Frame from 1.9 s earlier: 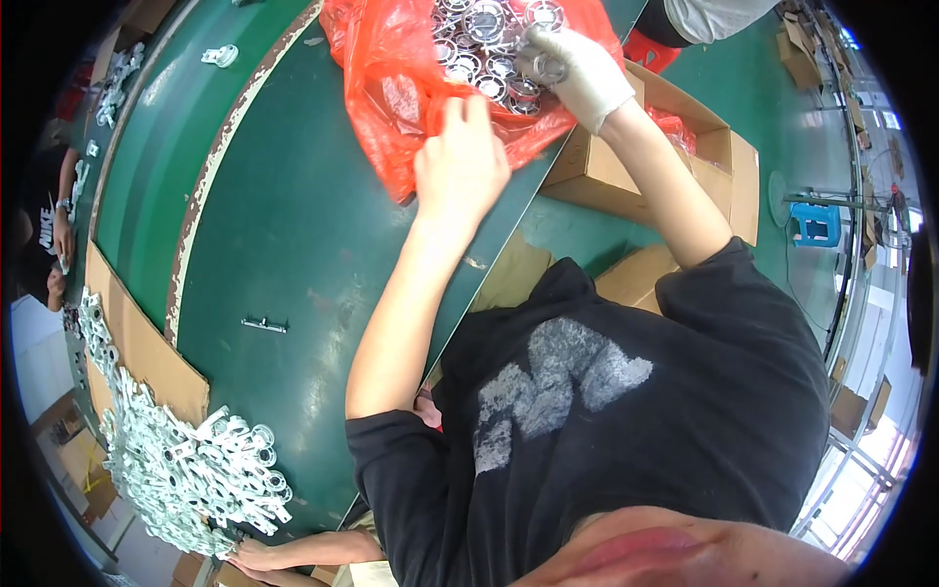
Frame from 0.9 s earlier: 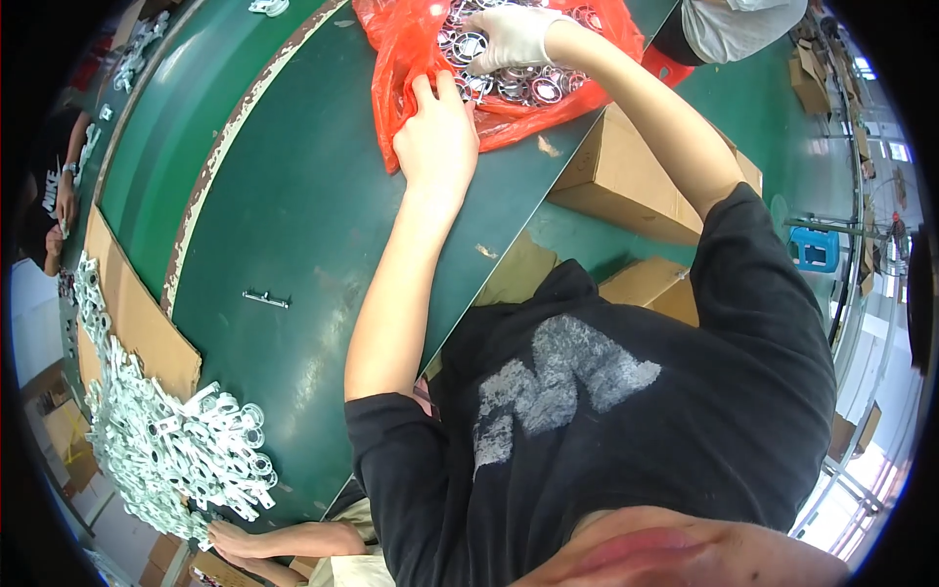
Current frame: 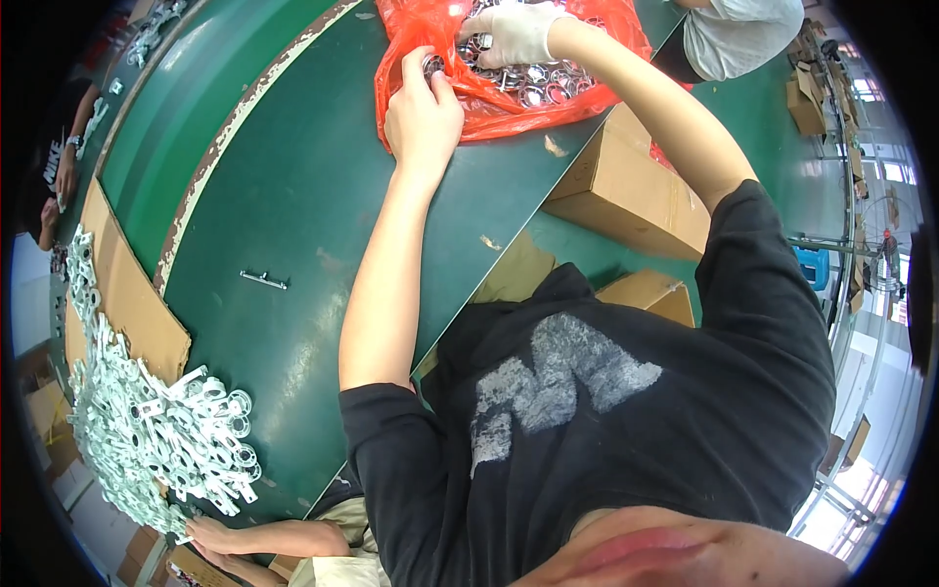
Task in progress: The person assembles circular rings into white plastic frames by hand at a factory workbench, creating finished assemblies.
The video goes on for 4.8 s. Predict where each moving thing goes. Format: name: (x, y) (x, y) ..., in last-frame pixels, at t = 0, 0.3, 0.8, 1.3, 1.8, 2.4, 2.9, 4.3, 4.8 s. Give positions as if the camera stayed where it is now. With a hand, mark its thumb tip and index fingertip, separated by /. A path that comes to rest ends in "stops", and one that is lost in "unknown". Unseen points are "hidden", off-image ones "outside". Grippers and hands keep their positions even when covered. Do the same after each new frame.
branched chrome sprue: hidden hidden hidden (371, 116) (330, 207) (318, 204) (308, 209) (317, 172) (329, 157)
chrome spoked ring: (434, 66) (433, 69) (434, 69) (320, 122) hidden hidden hidden (273, 253) (273, 253)
chrome spoked ring: hidden hidden hidden (315, 91) (277, 176) (269, 182) (267, 184) (275, 215) (275, 215)
left hand: (440, 72)/(430, 54) (437, 76)/(431, 65) (437, 77)/(432, 67) (286, 106)/(323, 95) (262, 176)/(292, 166) (243, 189)/(278, 190) (261, 179)/(267, 184) (285, 179)/(305, 168) (326, 166)/(314, 163)
right hand: (480, 60)/(471, 37) (470, 59)/(480, 41) (513, 20)/(496, 4) (334, 87)/(330, 81) (285, 181)/(293, 162) (282, 178)/(298, 196) (274, 177)/(302, 198) (305, 85)/(294, 108) (302, 89)/(301, 119)

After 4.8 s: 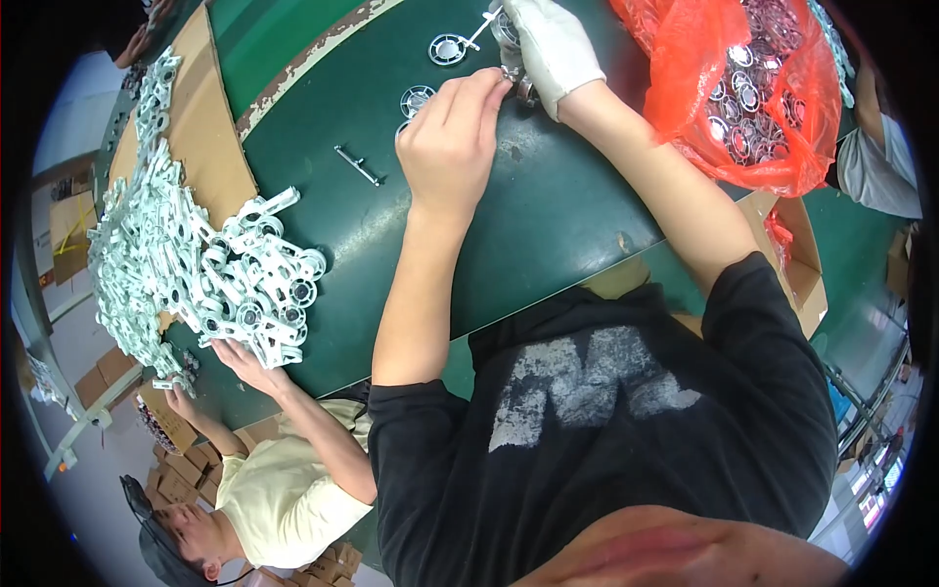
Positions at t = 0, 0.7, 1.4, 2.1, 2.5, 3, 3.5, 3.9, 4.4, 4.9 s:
red plastic bag of rings: (737, 91) (737, 91) (737, 91) (737, 91) (737, 91) (737, 91) (737, 91) (737, 91) (737, 91) (703, 76)
thin chrome sprue: (358, 164) (358, 164) (358, 164) (358, 164) (358, 164) (364, 157) hidden hidden hidden outside
branched chrome sprue: (506, 73) (501, 67) (507, 70) (402, 37) (431, 39) (344, 138) (350, 126) (312, 100) (286, 7) outside
chrome spoked ring: (446, 50) (450, 46) (452, 47) (440, 45) (462, 86) stops
chrome spoked ring: (506, 28) (502, 26) (493, 28) hidden hidden hidden hidden (490, 45) stops
left hand: (501, 82)/(493, 74) (493, 80)/(486, 82) (502, 82)/(487, 76) (408, 58)/(432, 60) (431, 70)/(423, 86) (346, 157)/(338, 178) (349, 149)/(338, 159) (314, 118)/(294, 130) (284, 7)/(248, 2) (679, 166)/(698, 122)
right hand: outside/(487, 20) outside/(494, 9) outside (472, 14)/(477, 12) (455, 30)/(448, 28) (445, 44)/(440, 48) (451, 31)/(437, 31) (623, 253)/(617, 232) (792, 151)/(786, 126) (704, 96)/(711, 49)

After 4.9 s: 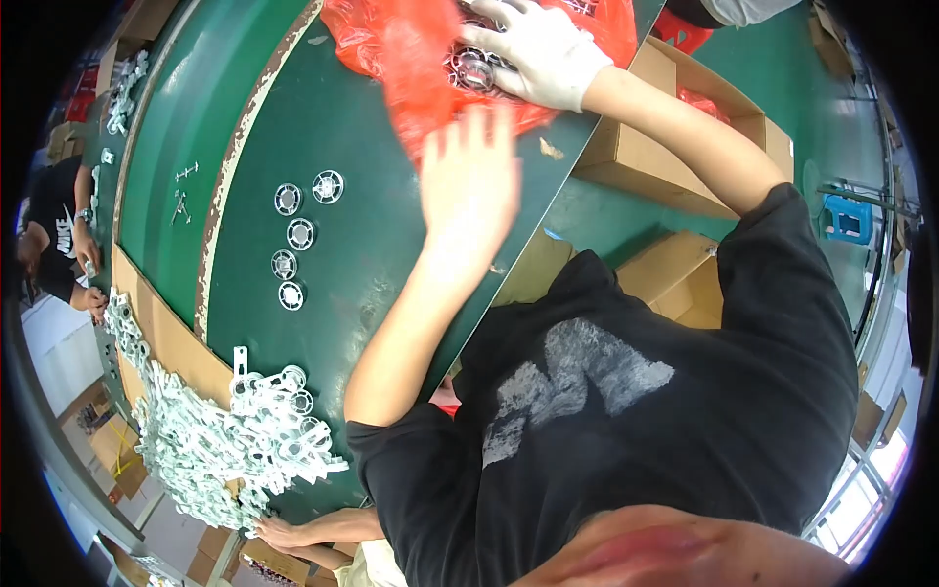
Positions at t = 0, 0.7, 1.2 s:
left hand: (512, 157)/(497, 107) (449, 148)/(441, 122) (455, 161)/(462, 154)
right hand: (493, 73)/(465, 26) (481, 35)/(470, 23) (440, 85)/(407, 56)

